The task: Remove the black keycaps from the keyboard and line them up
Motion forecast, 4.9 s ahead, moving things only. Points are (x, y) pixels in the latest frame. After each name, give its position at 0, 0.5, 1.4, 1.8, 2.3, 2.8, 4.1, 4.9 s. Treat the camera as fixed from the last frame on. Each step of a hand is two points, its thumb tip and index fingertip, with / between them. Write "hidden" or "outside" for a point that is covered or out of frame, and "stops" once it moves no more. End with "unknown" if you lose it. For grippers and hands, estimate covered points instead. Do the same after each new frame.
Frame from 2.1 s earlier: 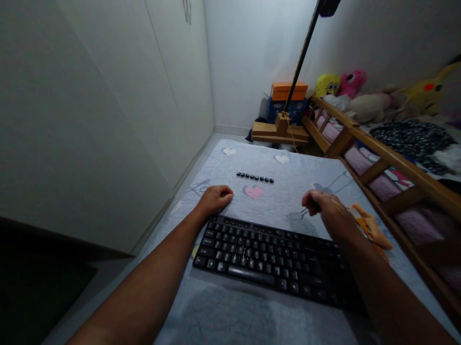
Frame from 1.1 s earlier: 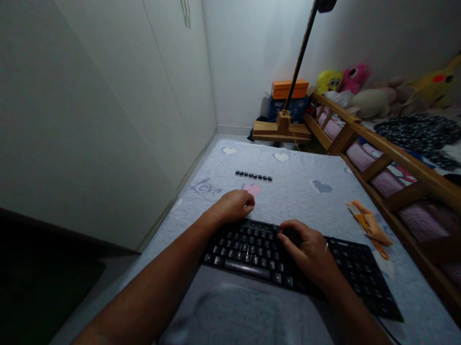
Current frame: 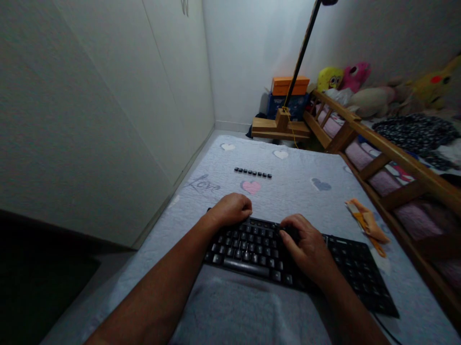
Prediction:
wire keycap puller with black handle: (293, 233) (293, 229) (295, 220) (297, 221) (296, 224) (300, 228) (289, 181) (280, 172)
black keycap: hidden hidden (276, 225) (274, 223) (270, 223) (268, 221) (279, 186) (274, 177)
left hand: (250, 213)/(250, 216) (254, 217)/(256, 220) (253, 218)/(255, 220) (261, 222)/(264, 217) (264, 226)/(268, 223) (264, 224)/(267, 221) (229, 191)/(229, 193) (225, 185)/(226, 187)
right hand: (284, 232)/(281, 231) (283, 228)/(281, 229) (283, 222)/(282, 222) (283, 223)/(282, 224) (280, 224)/(278, 225) (290, 230)/(287, 230) (283, 188)/(281, 188) (278, 178)/(276, 177)

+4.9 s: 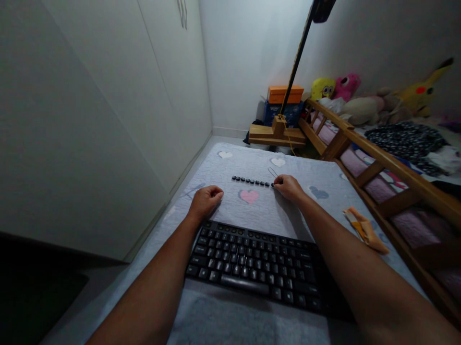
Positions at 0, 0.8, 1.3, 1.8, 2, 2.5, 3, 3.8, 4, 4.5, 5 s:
wire keycap puller with black handle: (278, 180) (278, 180) (278, 180) (305, 185) (328, 203) (316, 243) (306, 249) (307, 249) (308, 248) stops
right hand: (276, 186)/(274, 185) (276, 186)/(272, 184) (275, 186)/(272, 184) (302, 177)/(293, 182) (329, 193)/(321, 200) (300, 241)/(299, 237) (294, 247)/(292, 246) (295, 246)/(294, 248) (297, 246)/(295, 247) (296, 244)/(296, 246) (299, 244)/(298, 249)

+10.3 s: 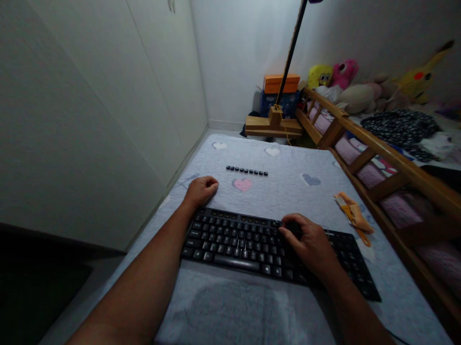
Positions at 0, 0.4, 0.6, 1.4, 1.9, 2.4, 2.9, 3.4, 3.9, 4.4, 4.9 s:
wire keycap puller with black handle: (295, 228) (294, 227) (294, 225) (295, 217) (297, 219) (294, 226) (296, 228) (292, 225) (284, 173) (276, 167) (275, 167)
black keycap: hidden hidden (276, 223) (276, 222) (275, 221) (270, 223) (268, 223) (274, 221) (276, 179) (270, 173) (270, 173)
left hand: (218, 186)/(218, 187) (218, 186)/(218, 187) (218, 186)/(218, 187) (220, 189)/(220, 189) (251, 217)/(258, 209) (265, 227)/(268, 224) (266, 227)/(269, 224) (263, 223)/(268, 217) (221, 186)/(221, 188) stops
right hand: (283, 228)/(282, 225) (283, 227)/(282, 227) (282, 225)/(281, 227) (282, 221)/(282, 220) (281, 221)/(281, 222) (278, 226)/(276, 227) (291, 229)/(282, 231) (280, 223)/(275, 220) (279, 181)/(277, 181) (274, 175)/(272, 174) (273, 175)/(271, 174)

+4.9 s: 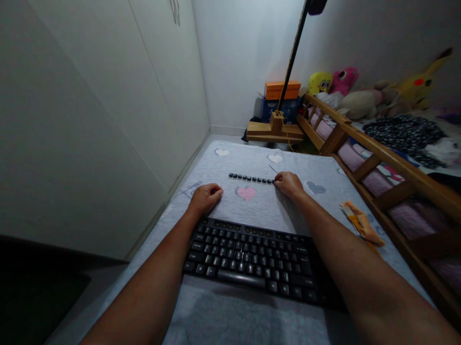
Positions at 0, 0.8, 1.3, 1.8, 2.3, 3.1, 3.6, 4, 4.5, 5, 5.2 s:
wire keycap puller with black handle: (279, 174) (284, 172) (323, 208) (320, 241) (306, 248) stops
right hand: (277, 183)/(275, 182) (280, 178)/(278, 178) (320, 196)/(310, 205) (307, 240)/(302, 238) (295, 246)/(292, 244) (298, 246)/(293, 244) stops

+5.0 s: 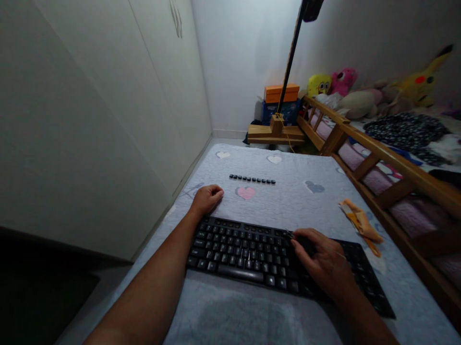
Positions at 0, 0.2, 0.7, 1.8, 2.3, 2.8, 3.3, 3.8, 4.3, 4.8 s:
wire keycap puller with black handle: (306, 243) (306, 244) (305, 244) (304, 239) (307, 239) (307, 238) (307, 238) (306, 237) stops

